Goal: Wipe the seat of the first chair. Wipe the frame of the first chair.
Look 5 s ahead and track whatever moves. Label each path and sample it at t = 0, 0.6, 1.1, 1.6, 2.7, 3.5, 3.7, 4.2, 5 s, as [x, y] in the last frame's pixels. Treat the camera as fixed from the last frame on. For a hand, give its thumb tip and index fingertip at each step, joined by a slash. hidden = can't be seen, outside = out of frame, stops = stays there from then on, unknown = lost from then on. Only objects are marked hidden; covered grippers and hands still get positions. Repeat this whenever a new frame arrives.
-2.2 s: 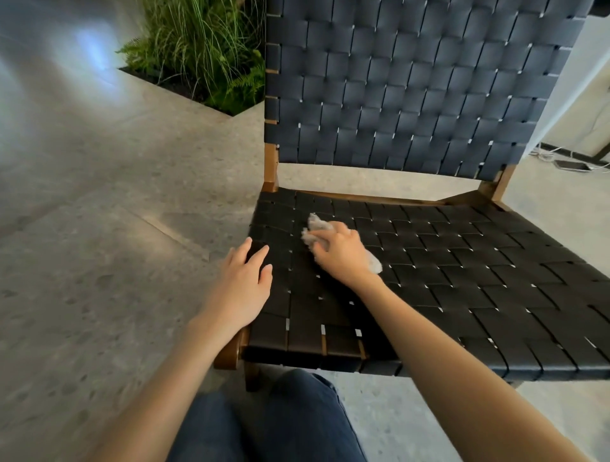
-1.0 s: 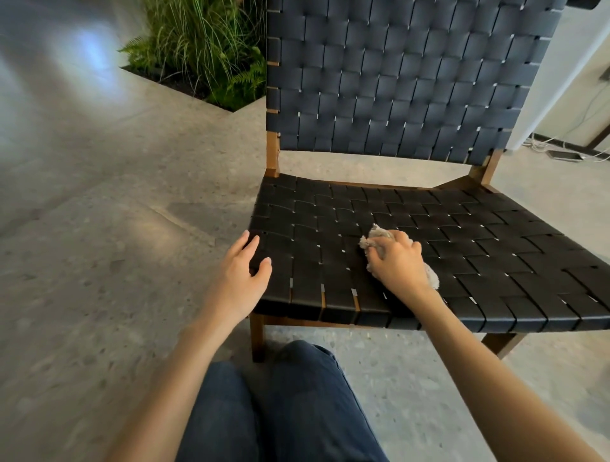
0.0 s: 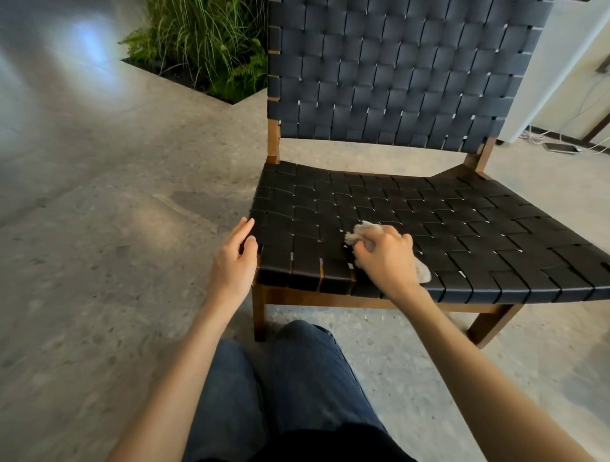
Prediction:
gray fluffy cleaning cloth: [377, 248] [294, 248] [435, 267] [571, 268] [229, 258] [231, 267] [232, 269] [405, 273] outside
left hand: [250, 234]/[251, 213] [247, 251]/[240, 228] [366, 273]/[360, 247] [377, 277]/[369, 252] [189, 243]/[206, 244] [187, 264]/[202, 261] [189, 264]/[208, 262] [370, 248]/[381, 229] [568, 288]/[573, 264]
right hand: [362, 239]/[357, 230] [280, 240]/[278, 228] [430, 261]/[430, 248] [575, 263]/[568, 257] [219, 285]/[211, 229] [232, 295]/[222, 260] [234, 284]/[228, 263] [396, 292]/[405, 260] [608, 285]/outside

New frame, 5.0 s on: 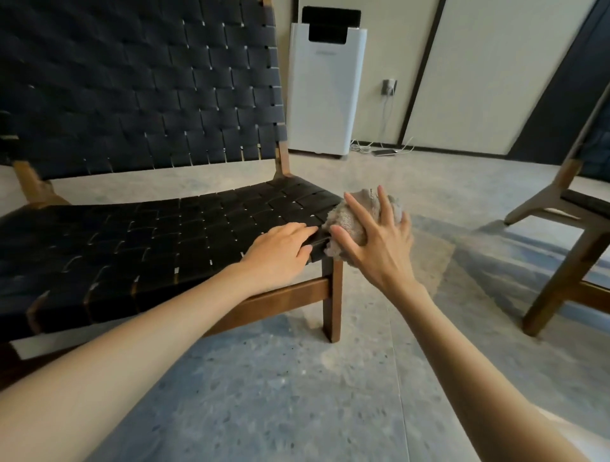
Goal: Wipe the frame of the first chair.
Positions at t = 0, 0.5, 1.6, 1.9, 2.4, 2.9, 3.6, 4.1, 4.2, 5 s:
gray fluffy cleaning cloth: [360, 221] [362, 218] [192, 360] [168, 379] [160, 406] [156, 397] [109, 355] [103, 368] [108, 361] [276, 304]
left hand: [313, 242]/[317, 219] [295, 265]/[308, 228] [173, 348]/[167, 350] [124, 385]/[117, 372] [144, 375]/[154, 354] [106, 376]/[108, 369] [48, 342]/[41, 329] [82, 380]/[58, 341] [87, 377]/[68, 343] [258, 309]/[260, 284]
right hand: [332, 226]/[345, 194] [355, 209]/[366, 206] [214, 347]/[226, 322] [212, 346]/[201, 345] [157, 392]/[178, 362] [203, 368]/[197, 369] [135, 347]/[125, 318] [102, 372]/[87, 331] [109, 371]/[94, 332] [276, 315]/[274, 285]

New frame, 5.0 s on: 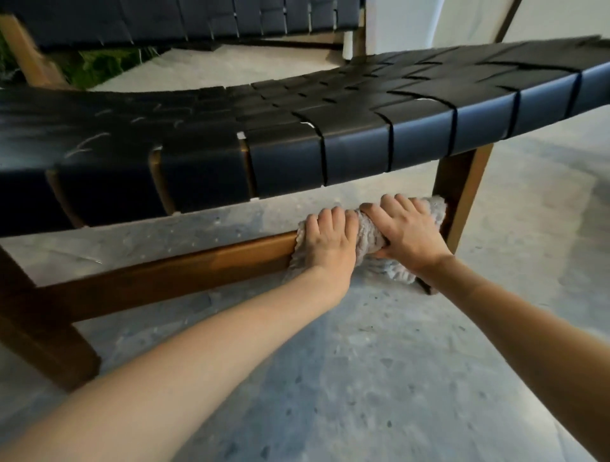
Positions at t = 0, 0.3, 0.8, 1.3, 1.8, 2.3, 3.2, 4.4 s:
gray fluffy cleaning cloth: [367, 236] [396, 232] [324, 246] [169, 285] [129, 307] [65, 314] outside [7, 307]
left hand: [343, 241]/[346, 205] [369, 228]/[385, 190] [297, 280]/[296, 228] [146, 314]/[111, 260] [79, 314]/[77, 273] [14, 326]/[6, 301] outside outside
right hand: [364, 252]/[364, 209] [421, 224]/[398, 195] [346, 245]/[332, 210] [181, 290]/[168, 244] [157, 291]/[107, 258] [104, 277]/[85, 261] [5, 269]/[14, 244] outside

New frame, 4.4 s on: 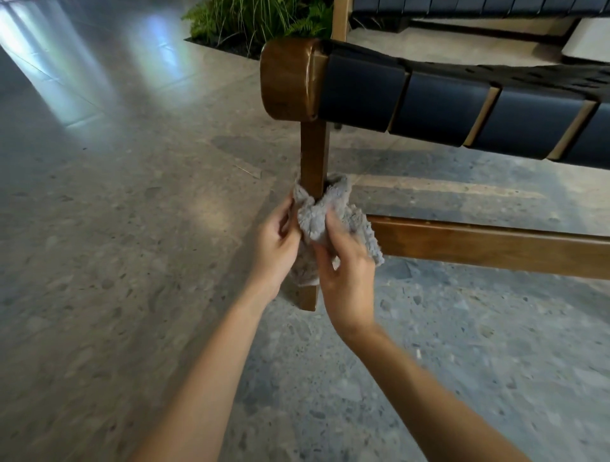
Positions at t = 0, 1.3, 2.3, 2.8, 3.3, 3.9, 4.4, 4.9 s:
gray fluffy cleaning cloth: [329, 221] [315, 294] outside outside outside outside outside outside
left hand: [303, 218]/[304, 189] [302, 294]/[300, 281] outside outside outside outside outside outside
right hand: [318, 243]/[327, 206] [318, 305]/[312, 288] outside outside outside outside outside outside

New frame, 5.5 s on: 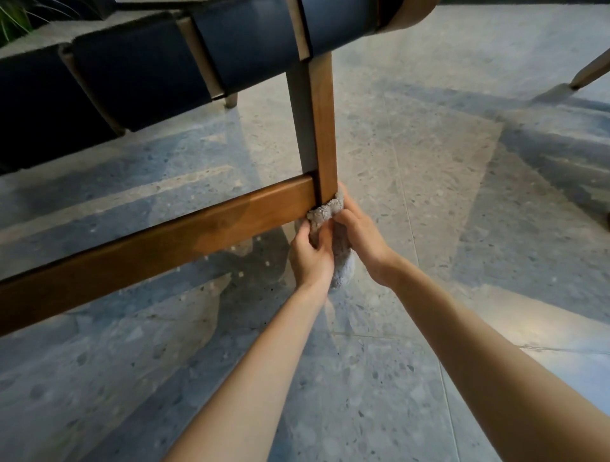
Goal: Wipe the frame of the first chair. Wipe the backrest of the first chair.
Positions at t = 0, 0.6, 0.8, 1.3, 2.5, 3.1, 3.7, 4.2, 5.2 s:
gray fluffy cleaning cloth: [332, 234] [335, 254] [343, 263] [455, 212] hidden hidden hidden hidden hidden
left hand: [325, 221]/[322, 213] [331, 248]/[337, 258] [333, 247]/[337, 268] [453, 182]/[462, 180] unknown
right hand: [334, 210]/[322, 174] [338, 251]/[334, 218] [345, 247]/[339, 223] [480, 195]/[474, 165] unknown

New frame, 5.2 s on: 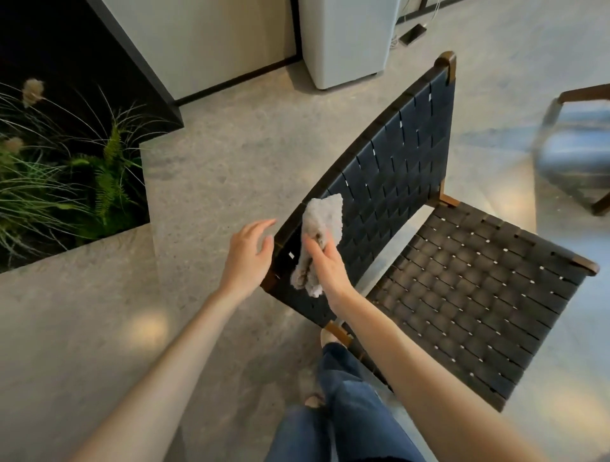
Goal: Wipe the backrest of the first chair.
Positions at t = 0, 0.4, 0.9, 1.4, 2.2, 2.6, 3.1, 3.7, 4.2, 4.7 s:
gray fluffy cleaning cloth: [319, 238] [303, 221] [306, 247] [304, 248] [311, 255] [329, 287] [306, 249] [326, 281] [317, 250] [338, 292]
left hand: [268, 234]/[274, 219] [268, 238]/[281, 239] [274, 234]/[282, 223] [272, 234]/[285, 225] [292, 250]/[296, 232] [288, 251]/[296, 235] [285, 248]/[292, 225] [286, 248]/[293, 229] [290, 246]/[300, 225] [307, 243]/[319, 220]
right hand: [304, 233]/[308, 222] [281, 216]/[306, 194] [296, 256]/[303, 231] [296, 254]/[305, 231] [298, 258]/[306, 244] [328, 283]/[336, 272] [292, 250]/[305, 239] [321, 275]/[330, 263] [298, 248]/[307, 237] [334, 288]/[340, 279]

